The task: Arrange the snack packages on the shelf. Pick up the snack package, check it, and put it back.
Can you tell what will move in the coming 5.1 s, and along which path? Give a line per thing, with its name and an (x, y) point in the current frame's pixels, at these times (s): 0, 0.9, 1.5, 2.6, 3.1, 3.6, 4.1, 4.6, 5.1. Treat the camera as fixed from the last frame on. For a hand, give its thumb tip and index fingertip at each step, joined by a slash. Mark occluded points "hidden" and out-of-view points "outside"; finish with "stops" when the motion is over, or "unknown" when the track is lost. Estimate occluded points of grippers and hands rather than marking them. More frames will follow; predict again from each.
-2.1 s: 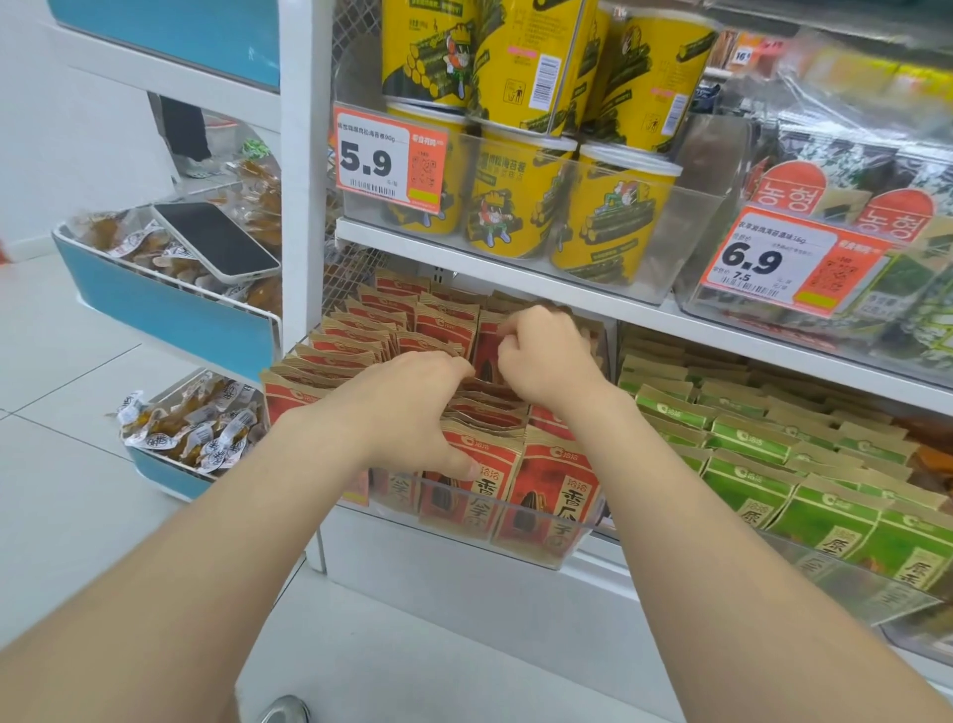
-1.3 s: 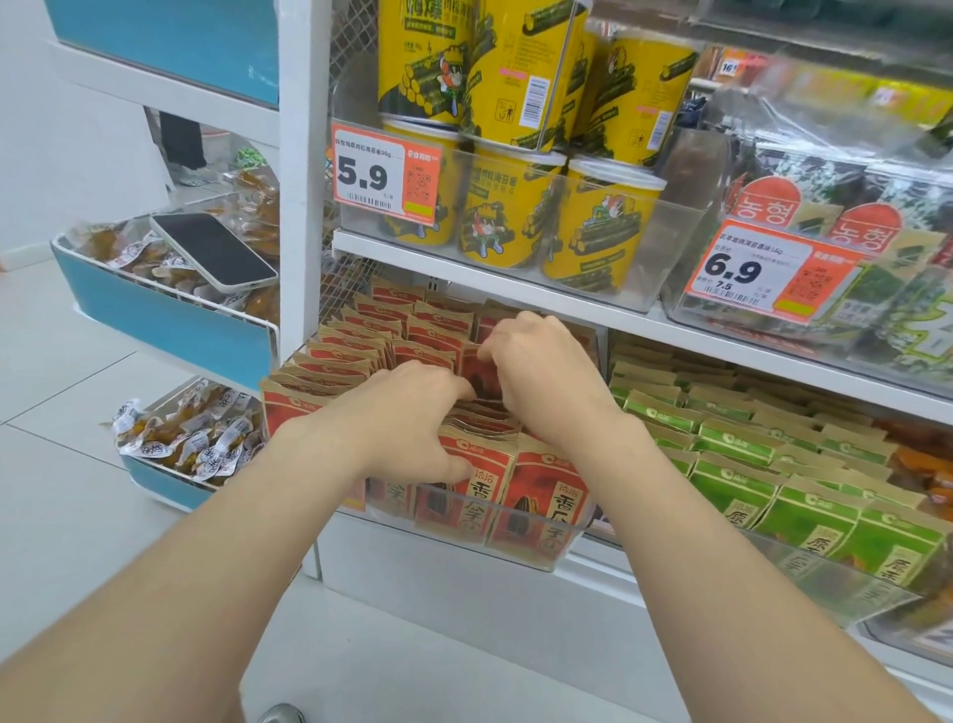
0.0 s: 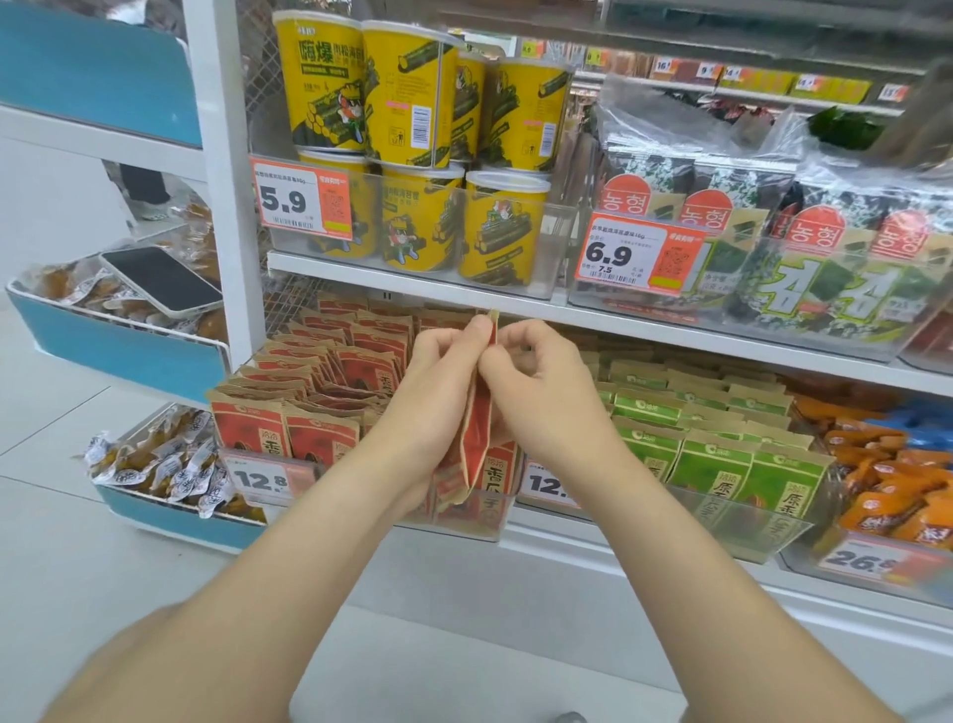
red and tan sunflower seed packet: (476, 410) (425, 359) (470, 321) (454, 334) (456, 379) (472, 416) (461, 447) (447, 418) (443, 374)
left hand: (483, 321)/(484, 346) (403, 292)/(427, 338) (466, 355)/(461, 385) (442, 374)/(427, 400) (426, 347)/(471, 346) (489, 362)/(464, 337) (458, 349)/(449, 371) (428, 332)/(437, 354) (437, 355)/(419, 360)
right hand: (478, 340)/(479, 353) (429, 386)/(437, 366) (477, 322)/(468, 385) (460, 366)/(471, 405) (484, 353)/(514, 321) (508, 323)/(509, 376) (478, 344)/(497, 385) (460, 351)/(462, 374) (428, 399)/(432, 358)

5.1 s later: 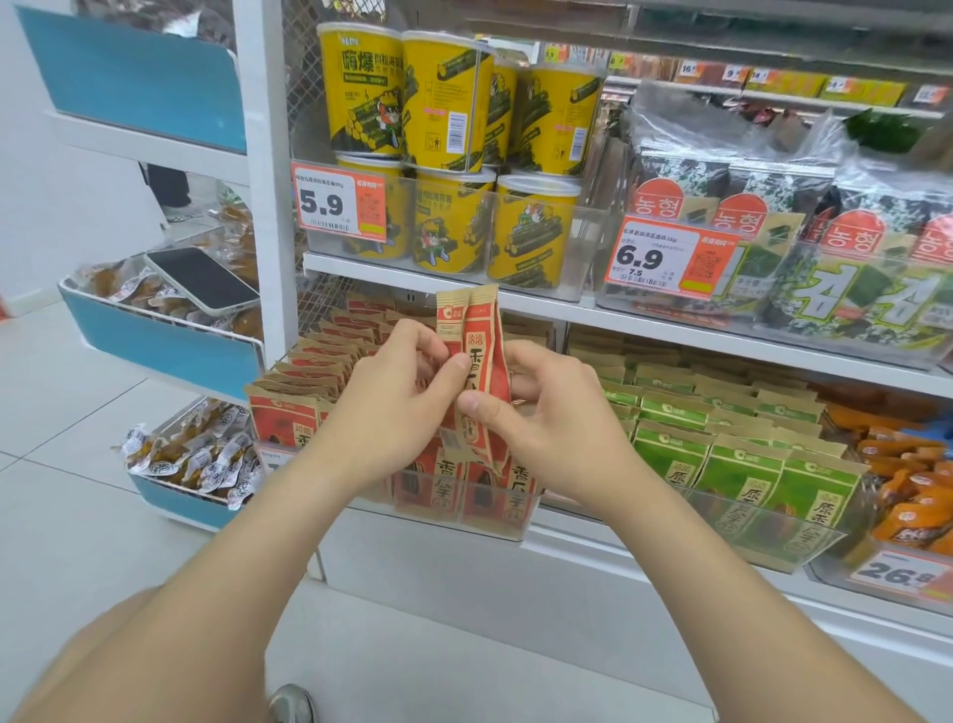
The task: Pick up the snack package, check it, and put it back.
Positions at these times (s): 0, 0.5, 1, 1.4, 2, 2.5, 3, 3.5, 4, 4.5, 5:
red and tan sunflower seed packet: (475, 373) (466, 366) (466, 373) (486, 349) (472, 372) (453, 363) (474, 388) (477, 364) (476, 346) (468, 331) (441, 321)
left hand: (470, 354)/(452, 358) (456, 400)/(442, 354) (455, 390)/(442, 363) (460, 369)/(463, 327) (468, 381)/(447, 322) (450, 346)/(459, 356) (466, 356)/(470, 363) (472, 399)/(451, 403) (469, 391)/(457, 398) (465, 388)/(454, 367) (469, 384)/(442, 329)
right hand: (461, 396)/(465, 357) (461, 429)/(460, 360) (470, 418)/(466, 359) (498, 364)/(511, 323) (481, 397)/(482, 369) (507, 369)/(462, 344) (502, 388)/(478, 369) (508, 397)/(485, 402) (507, 408)/(495, 407) (503, 395)/(478, 393) (464, 420)/(459, 412)

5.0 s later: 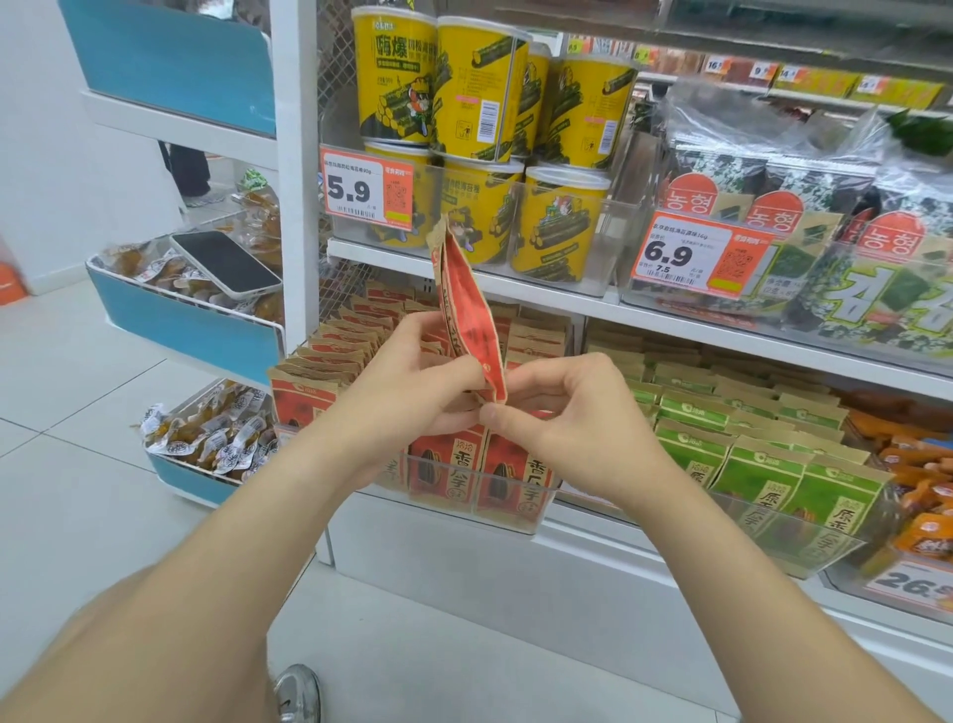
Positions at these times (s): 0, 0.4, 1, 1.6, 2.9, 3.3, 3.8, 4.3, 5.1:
red and tan sunflower seed packet: (468, 310) (491, 317) (522, 322) (489, 414) (506, 336) (499, 313) (442, 321) (451, 336) (446, 349)
left hand: (494, 374)/(466, 319) (501, 344)/(524, 345) (502, 357)/(532, 366) (514, 332)/(522, 311) (452, 343)/(467, 326) (425, 360)/(437, 357) (460, 366)/(443, 380) (439, 372)/(447, 370) (444, 397)/(437, 386)
right hand: (487, 410)/(483, 402) (479, 409)/(488, 412) (510, 373)/(508, 399) (488, 388)/(499, 428) (522, 329)/(556, 315) (524, 322)/(521, 303) (472, 325)/(458, 320) (504, 350)/(470, 322) (454, 403)/(462, 342)

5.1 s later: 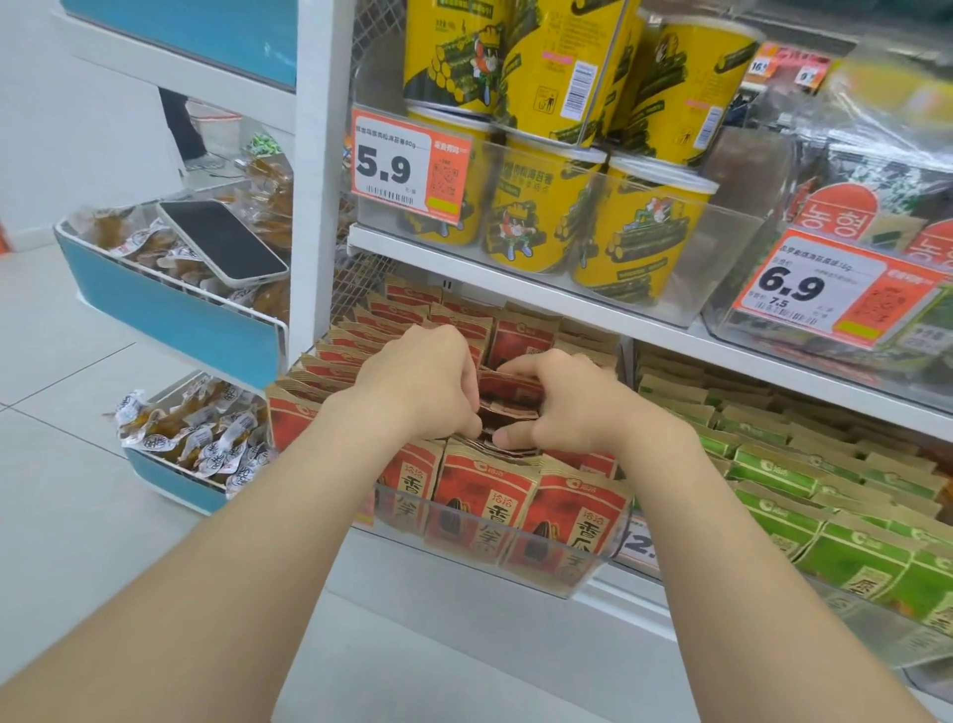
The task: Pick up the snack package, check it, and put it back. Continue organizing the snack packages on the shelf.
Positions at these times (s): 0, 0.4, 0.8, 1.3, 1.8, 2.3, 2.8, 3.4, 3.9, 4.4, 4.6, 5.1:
red and tan sunflower seed packet: (509, 392) (511, 390) (501, 399) (515, 414) (515, 414) (515, 414) hidden hidden hidden hidden hidden hidden
red and tan sunflower seed packet: (520, 341) (520, 341) (520, 341) (505, 342) (512, 345) (535, 339) (650, 397) (698, 490) (701, 461) (622, 438) (649, 402) (692, 374)
left hand: (479, 431)/(473, 417) (499, 413)/(484, 409) (491, 406)/(484, 378) (463, 390)/(464, 390) (464, 387)/(468, 396) (449, 372)/(463, 365) (575, 344)/(567, 357) (661, 380)/(634, 421) (625, 374)/(627, 409) (547, 316)/(573, 354) (579, 322)/(587, 354) (616, 414)/(633, 359)
right hand: (490, 438)/(499, 360) (515, 414)/(504, 374) (496, 396)/(502, 402) (506, 360)/(520, 328) (522, 372)/(524, 358) (577, 298)/(565, 293) (736, 323)/(730, 300) (658, 411)/(644, 454) (631, 409)/(604, 449) (550, 479)/(590, 453) (567, 435)/(612, 431) (631, 398)/(607, 428)

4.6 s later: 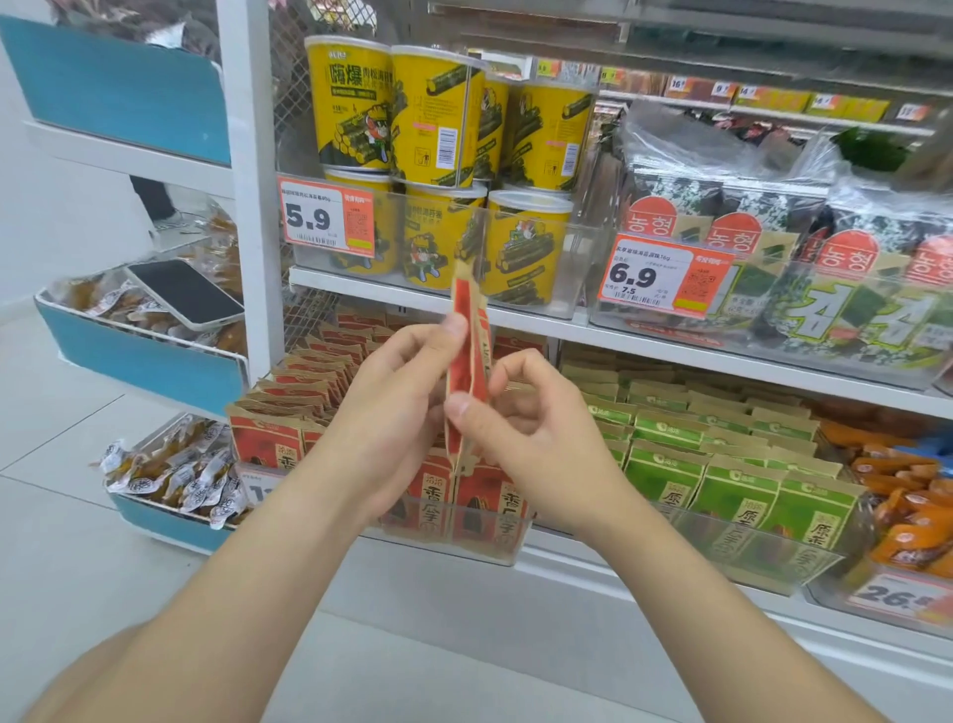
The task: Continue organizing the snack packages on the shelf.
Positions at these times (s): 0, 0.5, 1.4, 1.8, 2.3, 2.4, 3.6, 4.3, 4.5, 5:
red and tan sunflower seed packet: (466, 365) (498, 344) (498, 330) (506, 330) (488, 384) (481, 400) (475, 415) (480, 410) (477, 416) (454, 388)
left hand: (452, 322)/(473, 347) (488, 388)/(502, 346) (478, 406)/(488, 409) (474, 401)/(479, 417) (472, 370)/(501, 351) (466, 372)/(475, 355) (451, 351)/(445, 357) (487, 376)/(496, 406) (485, 378)/(496, 402) (455, 357)/(466, 355)
right hand: (447, 407)/(491, 403) (506, 376)/(492, 402) (488, 384)/(506, 406) (501, 384)/(504, 411) (523, 358)/(521, 348) (513, 372)/(505, 376) (476, 435)/(478, 411) (513, 359)/(499, 404) (512, 369)/(487, 391) (440, 457)/(464, 427)

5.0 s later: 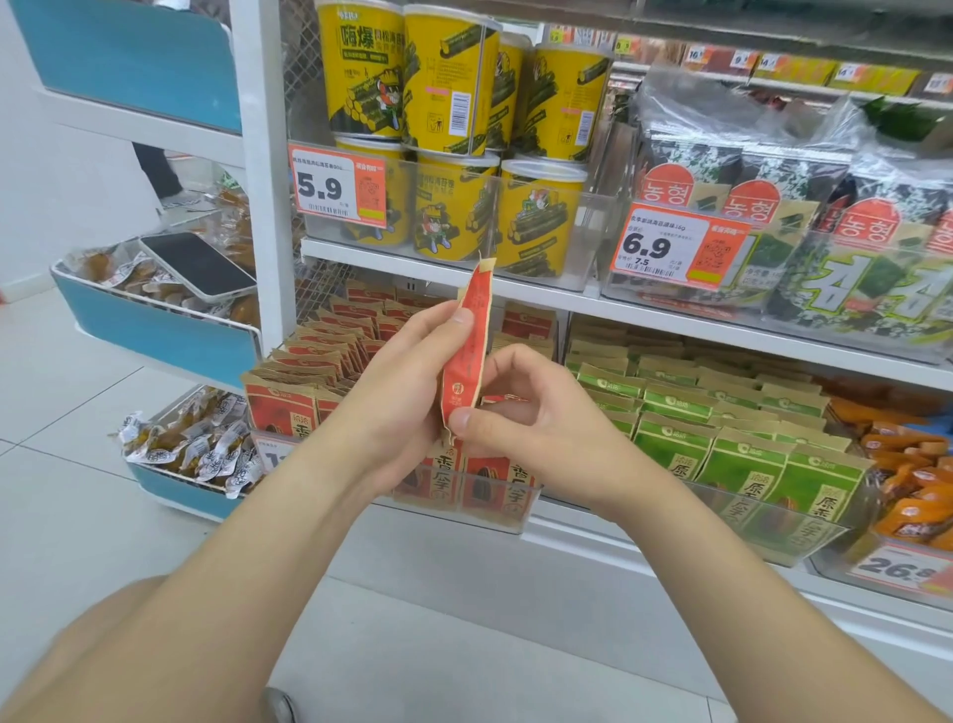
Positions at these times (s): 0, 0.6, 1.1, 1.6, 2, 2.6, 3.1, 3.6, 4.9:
red and tan sunflower seed packet: (466, 355) (481, 382) (529, 301) (490, 302) (465, 325) (453, 352) (445, 354) hidden hidden
red and tan sunflower seed packet: (529, 325) (529, 325) (529, 325) (529, 325) (529, 325) (529, 325) (529, 325) (429, 309) (515, 330)
left hand: (467, 325)/(477, 325) (465, 333)/(495, 353) (415, 323)/(439, 325) (437, 345)/(441, 351) (424, 357)/(429, 325) (428, 342)/(430, 316) (429, 339)/(449, 330) (411, 338)/(435, 350) (486, 284)/(490, 300)
right hand: (452, 422)/(476, 395) (504, 356)/(529, 336) (547, 289)/(561, 297) (506, 293)/(525, 299) (496, 329)/(513, 331) (469, 343)/(471, 339) (465, 359)/(470, 346) (440, 325)/(459, 346) (572, 271)/(563, 250)

